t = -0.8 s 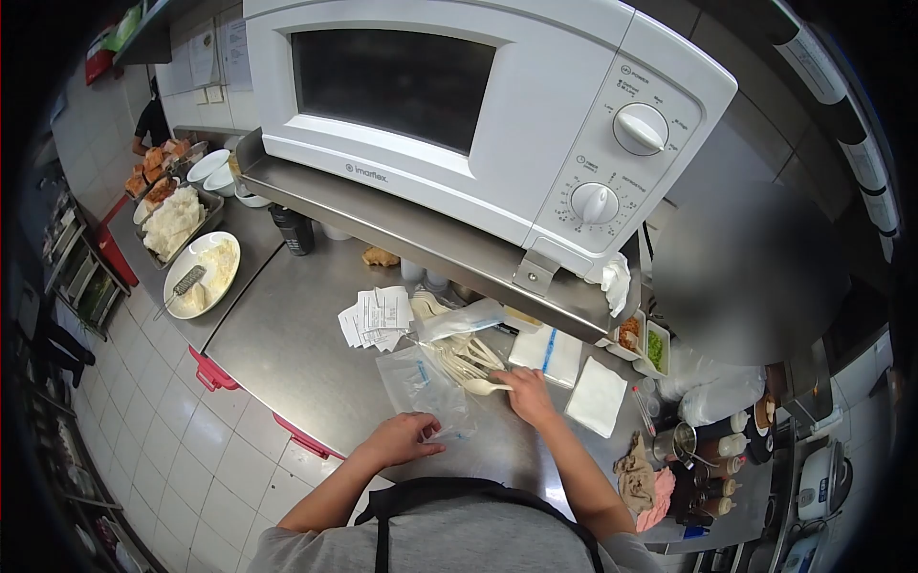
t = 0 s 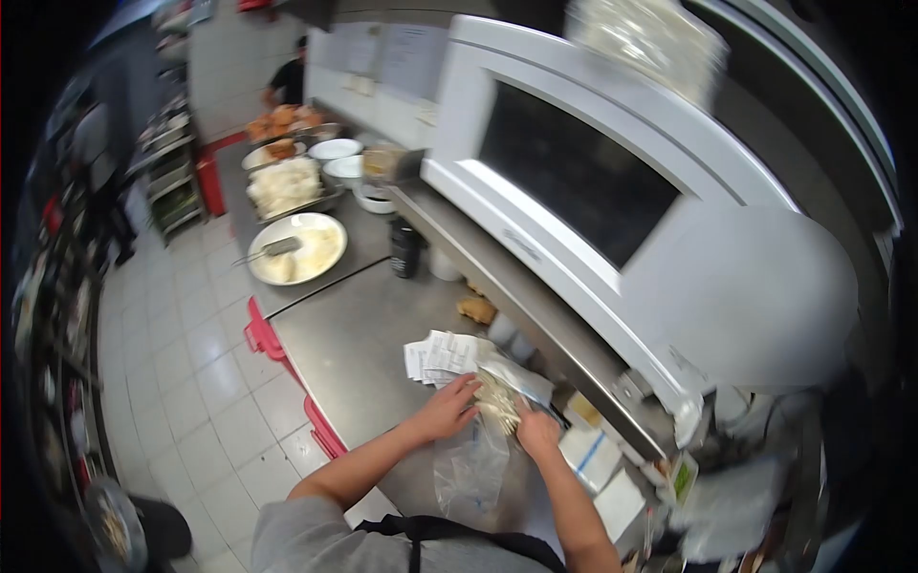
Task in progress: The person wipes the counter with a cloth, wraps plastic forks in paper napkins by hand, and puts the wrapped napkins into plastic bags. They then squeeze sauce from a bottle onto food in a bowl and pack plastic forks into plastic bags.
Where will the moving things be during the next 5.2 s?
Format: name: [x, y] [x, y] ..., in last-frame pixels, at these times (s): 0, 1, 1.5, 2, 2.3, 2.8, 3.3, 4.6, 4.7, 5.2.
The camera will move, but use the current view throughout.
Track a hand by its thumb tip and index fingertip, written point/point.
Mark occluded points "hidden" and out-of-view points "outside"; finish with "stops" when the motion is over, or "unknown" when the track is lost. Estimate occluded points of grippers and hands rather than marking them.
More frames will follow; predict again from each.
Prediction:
cream plastic fork: hidden hidden hidden hidden [519, 432] [547, 441] [492, 401] [482, 385] [482, 384] [484, 376]
clear packet of plastic spoons: [505, 370] [491, 350] [490, 357] [489, 354] [484, 347] [471, 339] [469, 352] [471, 350] stops
left hand: [477, 410]/[479, 382] [475, 359]/[466, 332] [471, 353]/[470, 333] [497, 390]/[502, 373] [490, 370]/[492, 358] [481, 362]/[477, 352] [474, 383]/[470, 379] [471, 377]/[469, 368] [470, 377]/[468, 366] [475, 370]/[467, 369]
right hand: [525, 420]/[517, 398] [500, 416]/[512, 386] [524, 464]/[544, 434] [533, 437]/[531, 419] [531, 443]/[532, 429] [555, 465]/[556, 464] [500, 415]/[495, 401] [489, 396]/[487, 384] [489, 393]/[488, 376] [484, 385]/[483, 379]

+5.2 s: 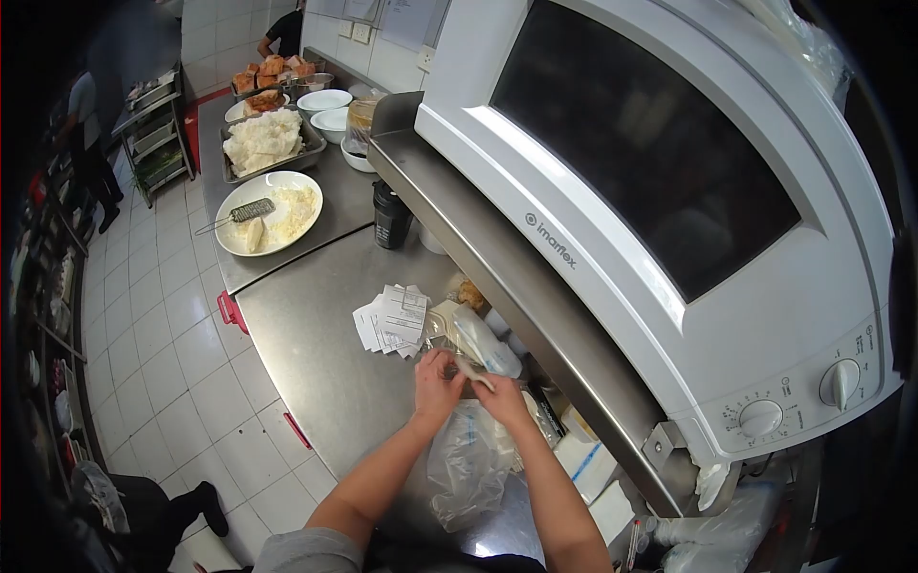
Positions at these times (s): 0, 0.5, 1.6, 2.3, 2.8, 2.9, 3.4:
cream plastic fork: [475, 374] [465, 374] [473, 362] [469, 366] [535, 438] [535, 491] outside
cream plastic spoon: hidden hidden hidden hidden [591, 475] [585, 514] [527, 559]
left hand: [465, 368]/[457, 366] [461, 365]/[455, 357] [466, 368]/[460, 363] [464, 373]/[460, 361] [464, 372]/[450, 344] [483, 410]/[493, 386] [524, 550]/[544, 528]
right hand: [475, 385]/[474, 377] [475, 377]/[472, 364] [476, 372]/[485, 364] [483, 376]/[486, 369] [557, 475]/[546, 478] [545, 518]/[533, 517] outside/[517, 569]

